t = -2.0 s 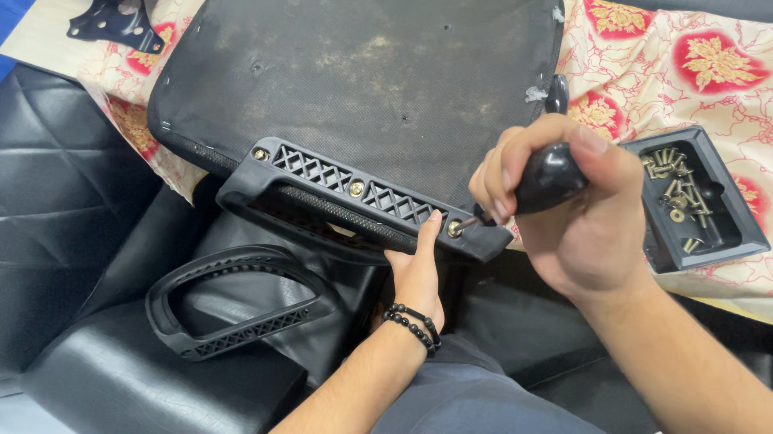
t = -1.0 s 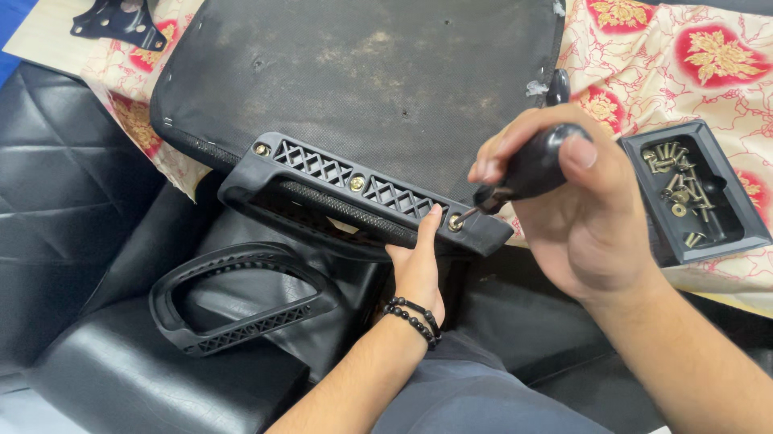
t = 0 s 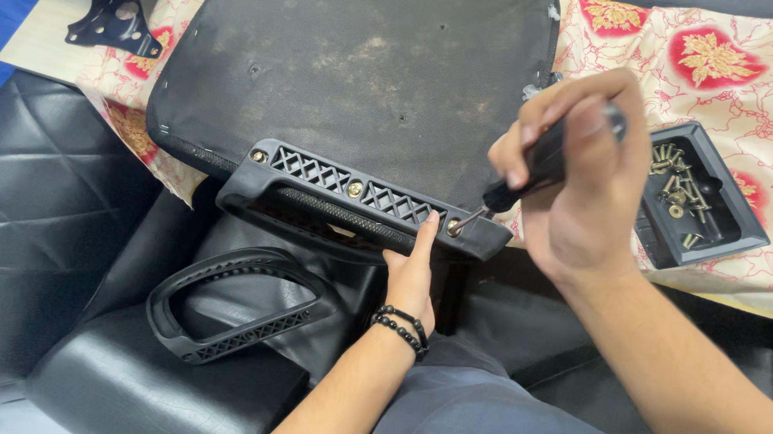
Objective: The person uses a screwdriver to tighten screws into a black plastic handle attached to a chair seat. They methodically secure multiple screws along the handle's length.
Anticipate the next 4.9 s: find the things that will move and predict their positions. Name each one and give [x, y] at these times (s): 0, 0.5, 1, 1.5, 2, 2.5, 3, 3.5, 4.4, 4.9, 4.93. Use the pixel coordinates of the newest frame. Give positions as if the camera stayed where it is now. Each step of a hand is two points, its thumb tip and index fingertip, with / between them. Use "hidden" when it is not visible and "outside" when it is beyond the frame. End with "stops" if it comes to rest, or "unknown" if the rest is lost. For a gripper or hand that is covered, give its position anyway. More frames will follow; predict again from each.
short black-handled screwdriver: [522, 181] [604, 130] [570, 127] [579, 131] stops
long screwdriver with textured black grip: [548, 92] [548, 92] [548, 92] [546, 125] [563, 102] [587, 228] [578, 247] [535, 188] [560, 169] [622, 180] [623, 180]
brass screw: [454, 227] [454, 223] [454, 223] [454, 221] [450, 232] [436, 229] [419, 232] [420, 229] [450, 229] stops
left hand: [434, 218]/[408, 216] [429, 257]/[409, 246] [444, 255]/[427, 230] [449, 258]/[450, 219] [444, 239]/[442, 229] [426, 236]/[427, 226] [421, 235]/[418, 226] [424, 235]/[422, 225] [443, 231]/[439, 218] [448, 235]/[445, 222] [449, 236]/[444, 223]
right hand: [603, 118]/[556, 130] [607, 57]/[614, 52] [559, 77]/[571, 65] [554, 82]/[580, 77] [686, 28]/[694, 35] [734, 191]/[770, 205] [666, 245]/[736, 235] [631, 168]/[662, 134] [651, 161]/[642, 167] [709, 184]/[675, 184] [710, 187]/[675, 186]

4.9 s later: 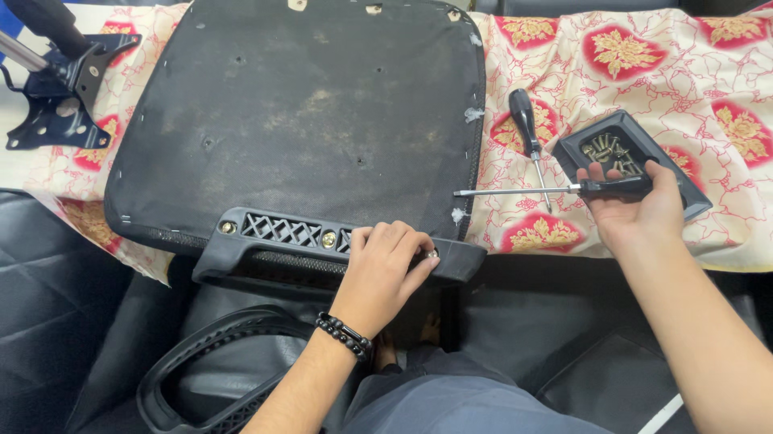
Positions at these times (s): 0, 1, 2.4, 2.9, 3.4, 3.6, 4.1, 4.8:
long screwdriver with textured black grip: [586, 188] [566, 196] [530, 214] [419, 200] [372, 238] [357, 244] [361, 240] [213, 226]
brass screw: [329, 239] [329, 239] [329, 239] [329, 239] [341, 246] [340, 246] [344, 247] [337, 250]
left hand: [434, 262]/[427, 251] [438, 253]/[429, 241] [356, 242]/[353, 247] [287, 231]/[323, 235] [320, 241]/[345, 250] [319, 247]/[342, 248] [316, 247]/[344, 246] [323, 243]/[352, 248]
right hand: [653, 165]/[624, 169] [629, 172]/[604, 176] [602, 173]/[584, 176] [480, 149]/[511, 144] [421, 216]/[432, 190] [398, 234]/[412, 203] [391, 232]/[412, 201] [168, 201]/[244, 150]

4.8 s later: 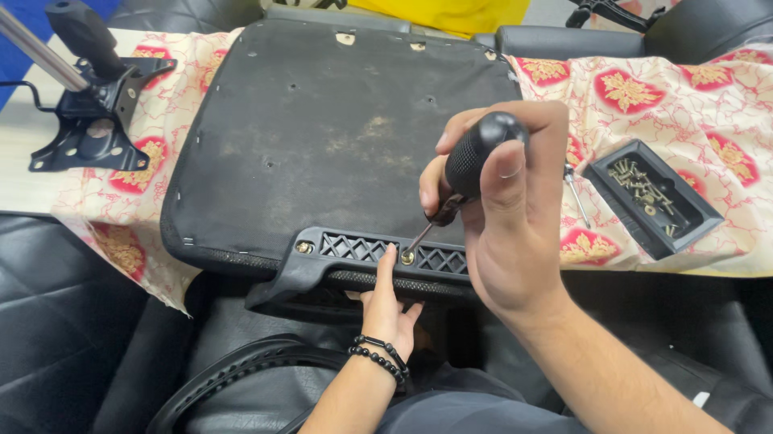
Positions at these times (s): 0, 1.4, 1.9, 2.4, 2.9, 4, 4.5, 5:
long screwdriver with textured black grip: [451, 205] [453, 208] [437, 218] [430, 241] [442, 239] [457, 207] [484, 227] [472, 222]
left hand: [390, 251]/[400, 258] [398, 250]/[381, 263] [395, 252]/[387, 258] [396, 254]/[389, 258] [395, 252]/[391, 254] [390, 250]/[354, 270] [391, 251]/[357, 267] [393, 252]/[371, 261]
right hand: [516, 165]/[486, 137] [585, 112]/[509, 147] [540, 174]/[493, 174] [523, 177]/[452, 192] [532, 177]/[459, 200] [603, 132]/[501, 156] [607, 187]/[509, 190] [648, 195]/[539, 184]

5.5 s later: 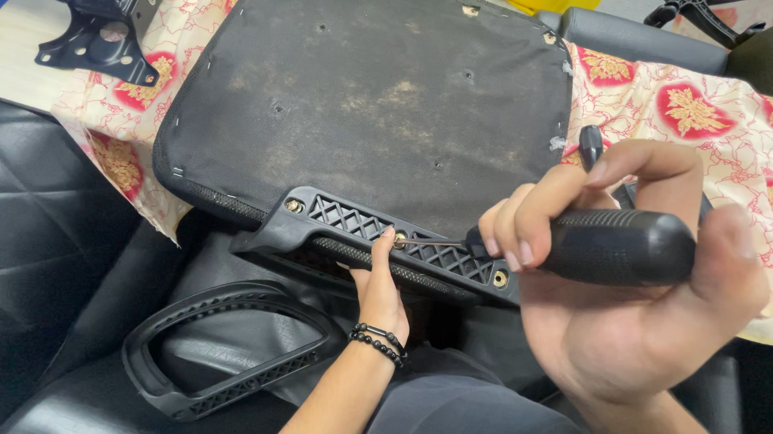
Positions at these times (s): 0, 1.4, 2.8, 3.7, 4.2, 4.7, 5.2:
long screwdriver with textured black grip: [489, 244] [450, 394] [435, 395] [511, 342] [539, 293] [538, 285] [544, 282]
brass screw: [399, 240] [401, 254] [411, 250] [401, 242] [398, 251] stops
left hand: [388, 235]/[367, 230] [383, 232]/[385, 232] [391, 224]/[395, 228] [397, 246]/[394, 232] [399, 236]/[396, 229] stops
right hand: outside/[574, 227] outside outside [520, 400]/[531, 355] [609, 286]/[591, 281] [605, 275]/[588, 274] [619, 272]/[589, 274]

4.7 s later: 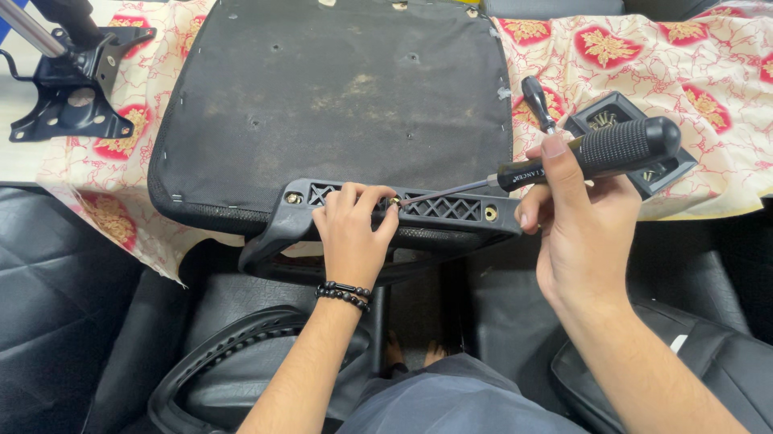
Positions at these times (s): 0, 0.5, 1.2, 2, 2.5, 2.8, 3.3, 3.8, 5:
long screwdriver with textured black grip: [515, 176] [518, 172] [503, 165] [419, 134] [413, 132] [408, 140] [412, 139] [408, 134] [418, 132]
brass screw: [395, 201] [398, 203] [397, 202] [388, 208] [384, 211] hidden hidden hidden [411, 202]
left hand: [396, 209]/[392, 201] [393, 211]/[391, 201] [395, 211]/[391, 202] [400, 211]/[397, 196] [401, 210]/[389, 205] [404, 214]/[390, 212] [404, 220]/[391, 219] [408, 224]/[394, 222] [415, 211]/[402, 210]
right hand: [558, 141]/[548, 154] [566, 136]/[549, 154] [533, 130]/[527, 150] [414, 105]/[449, 38] [453, 89]/[439, 52] [431, 99]/[423, 63] [450, 94]/[407, 83] [460, 74]/[401, 91] [443, 90]/[414, 57]

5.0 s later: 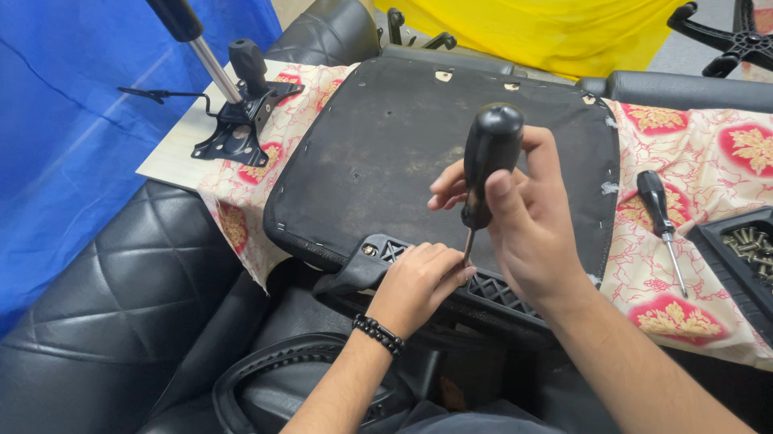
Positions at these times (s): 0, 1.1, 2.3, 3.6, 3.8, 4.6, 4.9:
long screwdriver with textured black grip: [476, 212] [494, 206] [482, 211] [693, 167] [649, 202] [602, 207] [602, 207]
brass screw: [465, 268] [457, 273] [461, 274] [470, 287] [467, 284] [451, 280] [437, 281]
left hand: [473, 272]/[460, 267] [455, 290]/[454, 269] [473, 281]/[459, 273] [473, 294]/[466, 283] [473, 288]/[457, 282] [413, 273]/[403, 315] [407, 288]/[414, 317]
right hand: [502, 183]/[486, 141] [568, 164]/[509, 169] [527, 189]/[483, 185] outside/[692, 135] [644, 169]/[643, 164] [494, 250]/[501, 245] [432, 291]/[451, 277]

